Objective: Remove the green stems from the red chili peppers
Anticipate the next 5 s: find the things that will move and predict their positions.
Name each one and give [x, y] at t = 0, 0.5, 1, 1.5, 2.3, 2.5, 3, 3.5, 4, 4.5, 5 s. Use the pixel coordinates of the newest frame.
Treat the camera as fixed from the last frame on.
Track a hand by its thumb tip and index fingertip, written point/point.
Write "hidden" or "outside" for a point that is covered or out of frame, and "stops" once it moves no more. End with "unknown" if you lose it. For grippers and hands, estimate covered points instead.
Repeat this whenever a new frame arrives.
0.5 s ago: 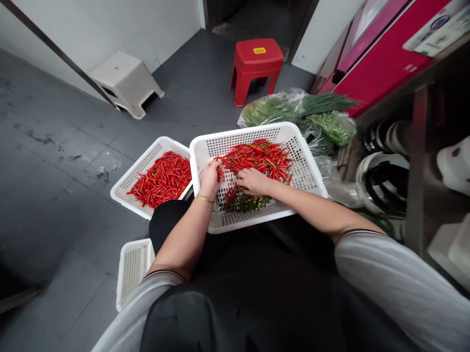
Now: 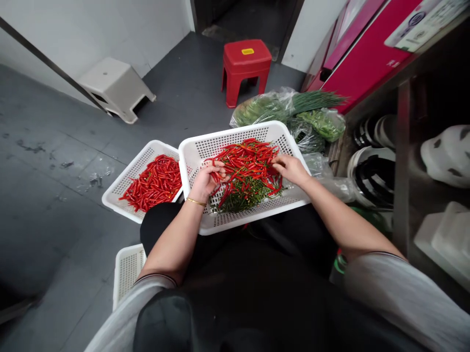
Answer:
bunch of red chili peppers: [217, 176] [222, 174] [227, 183] [236, 179] [226, 174] [212, 178] [224, 175] [219, 179] [207, 175] [211, 174] [214, 200]
left hand: [220, 170]/[222, 165] [239, 173]/[233, 175] [240, 176]/[238, 177] [244, 181]/[242, 179] [239, 180]/[233, 179] [219, 163]/[219, 168] [236, 178]/[227, 178] [233, 176]/[227, 178] [215, 164]/[213, 162] [227, 178]/[221, 178] [224, 203]/[217, 204]
right hand: [270, 168]/[265, 163] [246, 166]/[247, 170] [242, 170]/[248, 167] [246, 175]/[249, 179] [239, 174]/[239, 179] [234, 184]/[234, 184] [236, 180]/[236, 178] [224, 200]/[233, 208] [227, 188]/[225, 188] [224, 177]/[231, 180] [222, 202]/[231, 206]

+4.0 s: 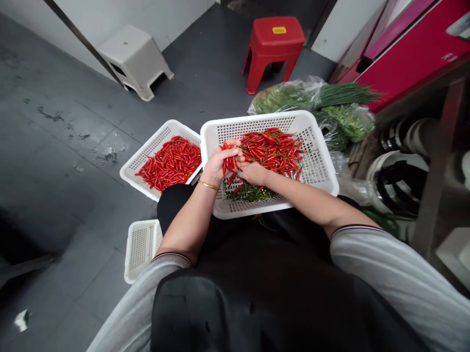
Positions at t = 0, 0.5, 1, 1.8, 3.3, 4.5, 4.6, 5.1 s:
bunch of red chili peppers: [230, 158] [233, 158] [236, 183] [218, 171] [232, 188] [215, 191] [216, 192] [225, 171]
left hand: [240, 148]/[237, 146] [249, 164]/[242, 164] [247, 188]/[238, 189] [232, 167]/[229, 162] [244, 177]/[238, 183] [225, 183]/[220, 182] [229, 182]/[225, 181] [239, 168]/[232, 167]
right hand: [243, 176]/[240, 176] [245, 163]/[250, 168] [244, 187]/[252, 192] [238, 171]/[237, 169] [239, 185]/[246, 191] [238, 188]/[235, 185] [238, 183]/[236, 181] [241, 183]/[246, 187]

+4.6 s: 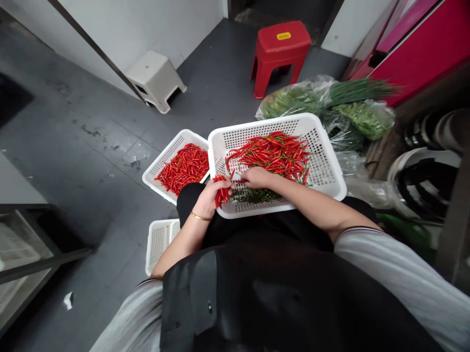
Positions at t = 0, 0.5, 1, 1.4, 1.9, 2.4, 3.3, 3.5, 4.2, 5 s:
bunch of red chili peppers: [221, 193] [229, 174] [212, 185] [235, 188] [231, 196] [226, 186] [232, 185] [233, 188] [234, 195] [233, 195]
left hand: [232, 183]/[229, 182] [241, 170]/[235, 169] [221, 175]/[220, 174] [247, 183]/[240, 183] [238, 186]/[238, 188] [237, 180]/[234, 180] [243, 186]/[237, 183] [242, 185]/[240, 181] [241, 190]/[241, 186] [239, 184]/[245, 182]
right hand: [244, 184]/[243, 182] [245, 184]/[251, 188] [234, 174]/[234, 174] [244, 181]/[249, 186] [237, 170]/[239, 168] [238, 162]/[241, 164] [240, 173]/[244, 177] [234, 162]/[233, 161] [232, 163]/[230, 164] [246, 168]/[242, 168]

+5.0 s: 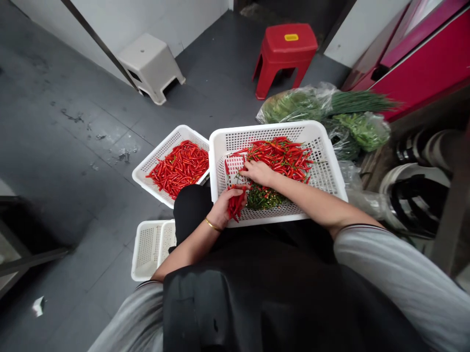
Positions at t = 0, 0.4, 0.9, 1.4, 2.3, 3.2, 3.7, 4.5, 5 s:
bunch of red chili peppers: hidden hidden hidden hidden [253, 206] [232, 166] [240, 177] [256, 196] [270, 212]
left hand: [244, 192]/[249, 189] [252, 195]/[248, 187] [256, 206]/[256, 198] [244, 193]/[243, 189] [260, 193]/[255, 202] [222, 148]/[235, 159] [247, 165]/[249, 173] [270, 205]/[269, 175] [277, 214]/[275, 218]
right hand: [248, 173]/[243, 172] [255, 184]/[256, 189] [228, 175]/[232, 172] [244, 173]/[247, 171] [261, 217]/[259, 219] [277, 194]/[268, 192] [267, 186]/[264, 187] [263, 189]/[267, 193] [277, 206]/[274, 215]

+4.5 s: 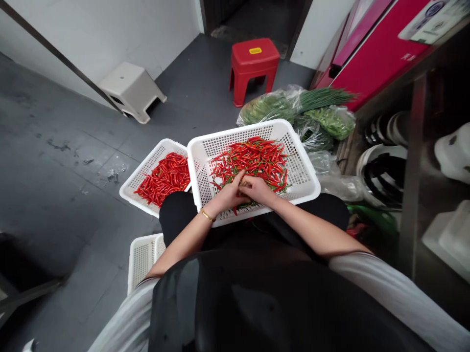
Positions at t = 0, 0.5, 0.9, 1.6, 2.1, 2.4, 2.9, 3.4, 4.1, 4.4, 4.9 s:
bunch of red chili peppers: [233, 193] [245, 206] [230, 181] [237, 183] [238, 188] [220, 186] [231, 178] [227, 192] [233, 196] [219, 189] [220, 184]
left hand: [249, 201]/[246, 173] [248, 206]/[249, 211] [240, 177]/[235, 181] [241, 176]/[234, 183] [252, 189]/[244, 192] [229, 175]/[225, 183] [245, 177]/[242, 178] [236, 180]/[234, 188] [241, 187]/[238, 195] [227, 184]/[232, 181] [235, 178]/[231, 182]
right hand: [240, 187]/[245, 190] [252, 200]/[253, 209] [260, 158]/[264, 162] [246, 186]/[254, 191] [245, 191]/[251, 196] [258, 189]/[264, 191] [257, 170]/[260, 173] [258, 186]/[256, 188] [249, 177]/[254, 176] [248, 180]/[251, 181] [242, 180]/[244, 177]

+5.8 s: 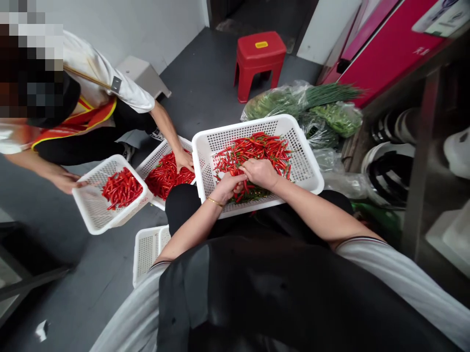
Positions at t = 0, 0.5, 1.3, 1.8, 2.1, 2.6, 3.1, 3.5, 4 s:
bunch of red chili peppers: [237, 182] [240, 186] [240, 190] [210, 178] [216, 179] [231, 180] [219, 181] [231, 185] [221, 179]
left hand: [252, 175]/[242, 179] [250, 189]/[244, 188] [246, 197]/[240, 197] [218, 173]/[216, 174] [227, 171]/[223, 175] [246, 181]/[241, 180] [232, 178]/[227, 178] [243, 179]/[239, 179] [234, 175]/[231, 174]
right hand: [240, 168]/[244, 172] [250, 163]/[253, 175] [247, 193]/[257, 196] [247, 179]/[248, 174] [236, 175]/[238, 175] [239, 168]/[245, 174] [243, 192]/[243, 191] [241, 171]/[241, 171] [236, 180]/[240, 180]

